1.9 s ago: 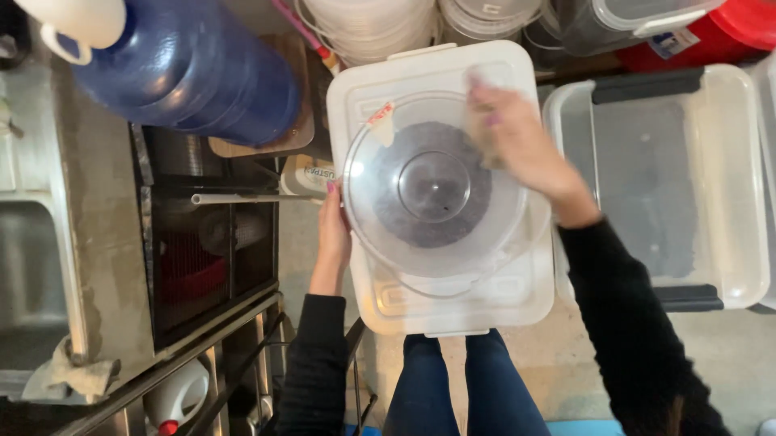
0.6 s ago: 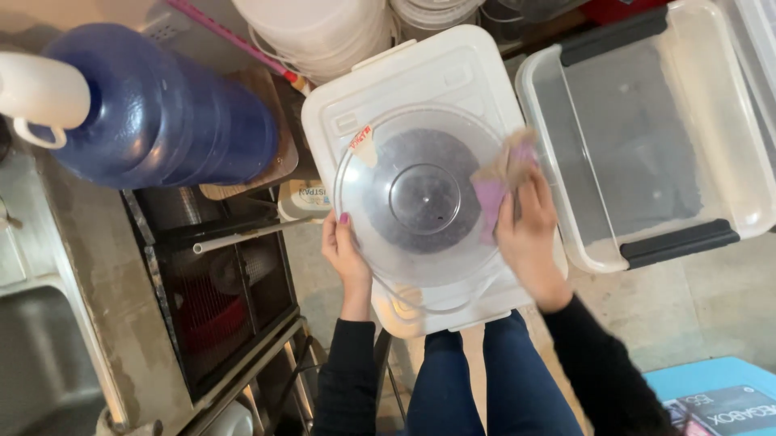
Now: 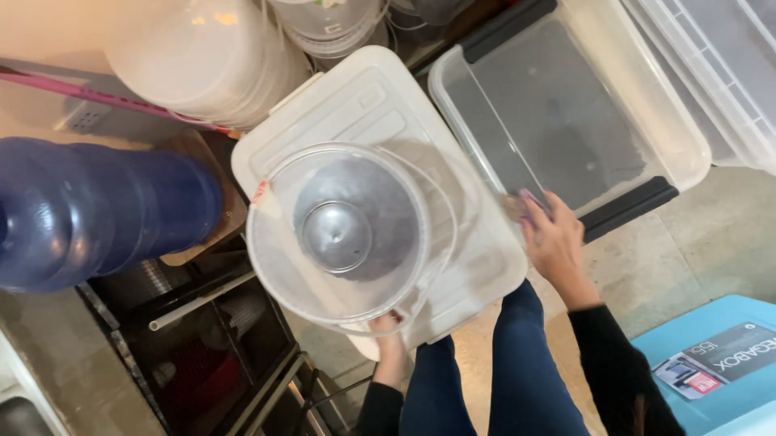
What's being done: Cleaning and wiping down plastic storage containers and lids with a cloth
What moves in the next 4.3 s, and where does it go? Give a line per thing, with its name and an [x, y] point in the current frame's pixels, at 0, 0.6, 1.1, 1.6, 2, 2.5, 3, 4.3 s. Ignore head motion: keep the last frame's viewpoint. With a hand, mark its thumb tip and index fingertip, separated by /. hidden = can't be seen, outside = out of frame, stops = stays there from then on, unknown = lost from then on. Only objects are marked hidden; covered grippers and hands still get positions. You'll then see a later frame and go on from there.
purple and tan cloth: [519, 208] [489, 158] [546, 169] [481, 67] [513, 33] outside outside [688, 196]
left hand: [393, 298]/[396, 296] [493, 231]/[495, 226] [506, 199]/[484, 189] [493, 185]/[473, 168] [493, 184]/[473, 167] [492, 184]/[471, 169] [495, 184]/[473, 164] [510, 229]/[486, 215]
right hand: [525, 222]/[530, 205] [500, 195]/[484, 169] [558, 211]/[543, 177] [495, 90]/[480, 69] [487, 55]/[484, 43] [495, 19]/[486, 15] [519, 3]/outside [694, 197]/[694, 193]

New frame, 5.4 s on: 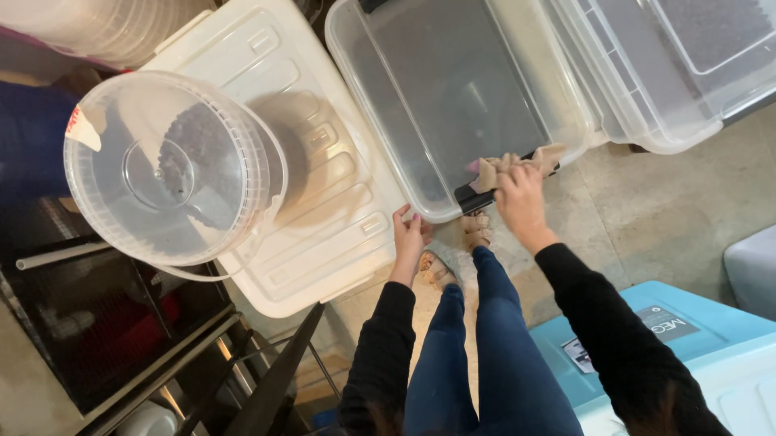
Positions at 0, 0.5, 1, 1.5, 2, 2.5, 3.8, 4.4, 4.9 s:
purple and tan cloth: [512, 167] [485, 194] [425, 206] [501, 176] [527, 154] [484, 9] [670, 20] outside outside
left hand: [416, 214]/[408, 206] [409, 230]/[410, 221] [410, 227]/[418, 225] [413, 229]/[408, 222] [499, 205]/[497, 179] [516, 212]/[501, 164] [629, 92]/[599, 79] [597, 86]/[575, 84] [602, 85]/[579, 83]
right hand: [493, 186]/[494, 178] [459, 222]/[463, 226] [425, 225]/[425, 215] [520, 180]/[501, 170] [531, 170]/[519, 153] [490, 35]/outside [653, 70]/[660, 31] [635, 46]/[620, 8] outside

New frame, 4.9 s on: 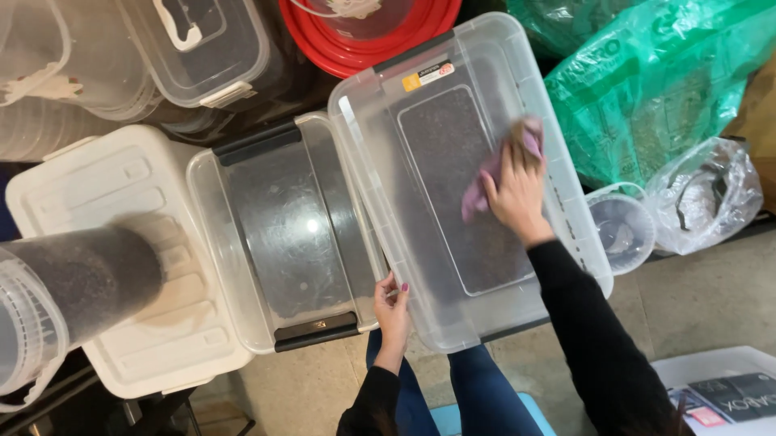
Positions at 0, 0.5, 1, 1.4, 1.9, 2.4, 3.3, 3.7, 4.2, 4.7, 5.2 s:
purple and tan cloth: [502, 167] [440, 183] [318, 85] [394, 305] [323, 125] [372, 86] [551, 193] [579, 290] [458, 338] [480, 362] [550, 295]
left hand: [407, 283]/[393, 273] [407, 286]/[393, 276] [405, 284]/[395, 274] [361, 286]/[377, 282] [376, 222]/[362, 213] [367, 202]/[356, 186] [370, 202]/[356, 196] [366, 199]/[351, 193] [363, 192]/[347, 183] [400, 267]/[372, 244] [421, 299]/[386, 270]
right hand: [479, 174]/[505, 142] [428, 236]/[426, 198] [324, 144]/[324, 136] [412, 321]/[395, 321] [325, 145]/[311, 121] [364, 76]/[374, 70] [550, 176]/[573, 160] [594, 278]/[610, 277] [470, 333]/[481, 339] [474, 364]/[480, 345] [509, 301]/[532, 283]

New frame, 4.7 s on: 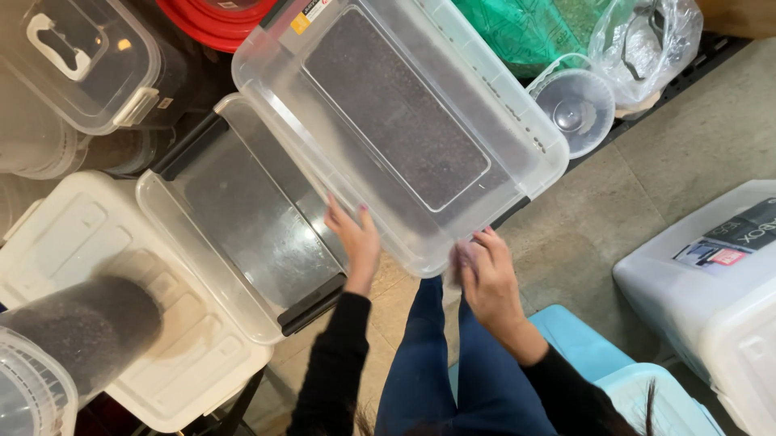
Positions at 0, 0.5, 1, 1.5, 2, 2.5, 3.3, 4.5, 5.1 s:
purple and tan cloth: [463, 258] [516, 177] [463, 165] [401, 130] [327, 13] [431, 50] [412, 186] [451, 42] outside
left hand: [365, 206]/[331, 193] [398, 229]/[355, 214] [397, 230]/[353, 214] [396, 230]/[351, 213] [394, 228]/[354, 218] [396, 235]/[357, 221] [379, 234]/[355, 214] [364, 198]/[351, 206] [335, 218]/[328, 232]
right hand: [458, 263]/[458, 243] [481, 199]/[495, 172] [427, 206]/[424, 178] [395, 176]/[378, 147] [317, 75]/[297, 45] [422, 87]/[422, 46] [408, 222]/[380, 197] [460, 33]/[472, 15] outside

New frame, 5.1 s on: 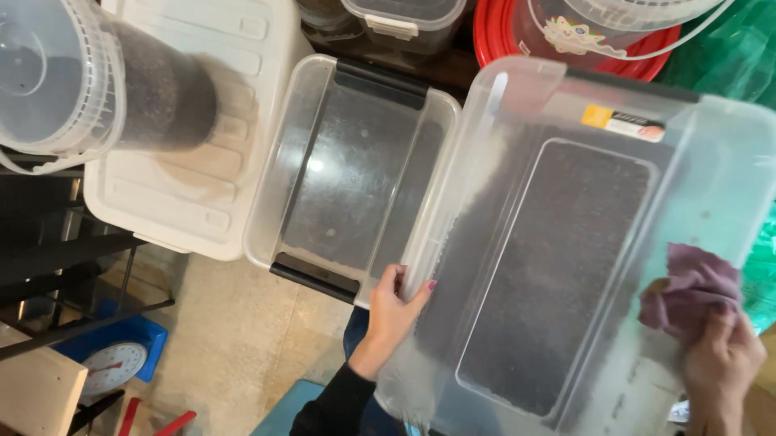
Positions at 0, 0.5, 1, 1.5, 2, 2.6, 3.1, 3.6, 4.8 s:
purple and tan cloth: [691, 291] [444, 217] [388, 180] [465, 270] [514, 292] [447, 267] [493, 142] [569, 164] [499, 202]
large clear storage box with orange label: [560, 276] [323, 215] [295, 186] [282, 176] stops
left hand: [430, 284]/[410, 281] [201, 239]/[185, 240] [195, 195]/[183, 201] [400, 305]/[419, 282] [493, 311]/[479, 282] [403, 306]/[413, 306] [403, 304]/[419, 310] [404, 302]/[414, 300] [403, 308]/[417, 308]
right hand: [722, 304]/[700, 305] [469, 231]/[465, 227] [404, 191]/[404, 208] [472, 275]/[484, 264] [512, 283]/[513, 276] [444, 295]/[431, 277] [465, 158]/[471, 135] [548, 156]/[579, 142] [466, 224]/[472, 216]

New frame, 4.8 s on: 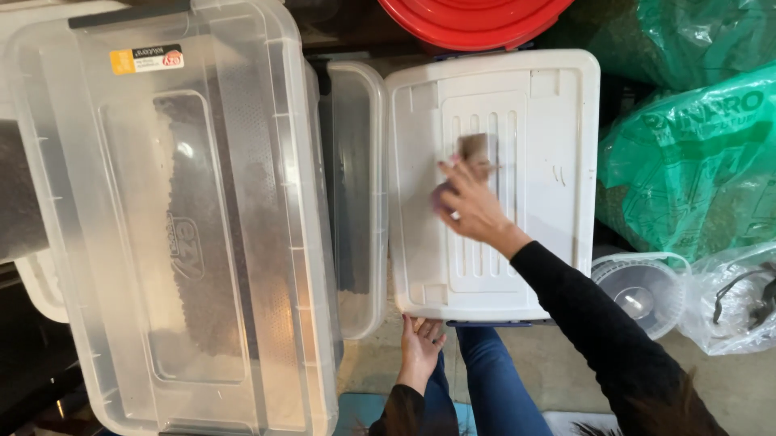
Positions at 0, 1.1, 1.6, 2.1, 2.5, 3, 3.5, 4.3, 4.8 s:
purple and tan cloth: [466, 170] [478, 303] [552, 290] [535, 323] [472, 337] [531, 240] [473, 248] [541, 117] [566, 109]
white-lidded storage box with blue latches: [489, 189] [489, 189] [480, 188] [479, 216] stops
left hand: [403, 315]/[420, 307] [419, 315]/[427, 315] [437, 287]/[430, 291] [430, 314]/[424, 314] [454, 298]/[457, 302] [475, 269]/[453, 226] [451, 242]/[432, 215] [463, 246]/[431, 211] [463, 245]/[432, 209]
right hand: [436, 206]/[439, 196] [465, 323]/[458, 317] [512, 313]/[521, 298] [500, 331]/[506, 321] [475, 336]/[467, 327] [498, 257]/[500, 230] [470, 275]/[459, 252] [523, 140]/[522, 116] [571, 120]/[570, 114]

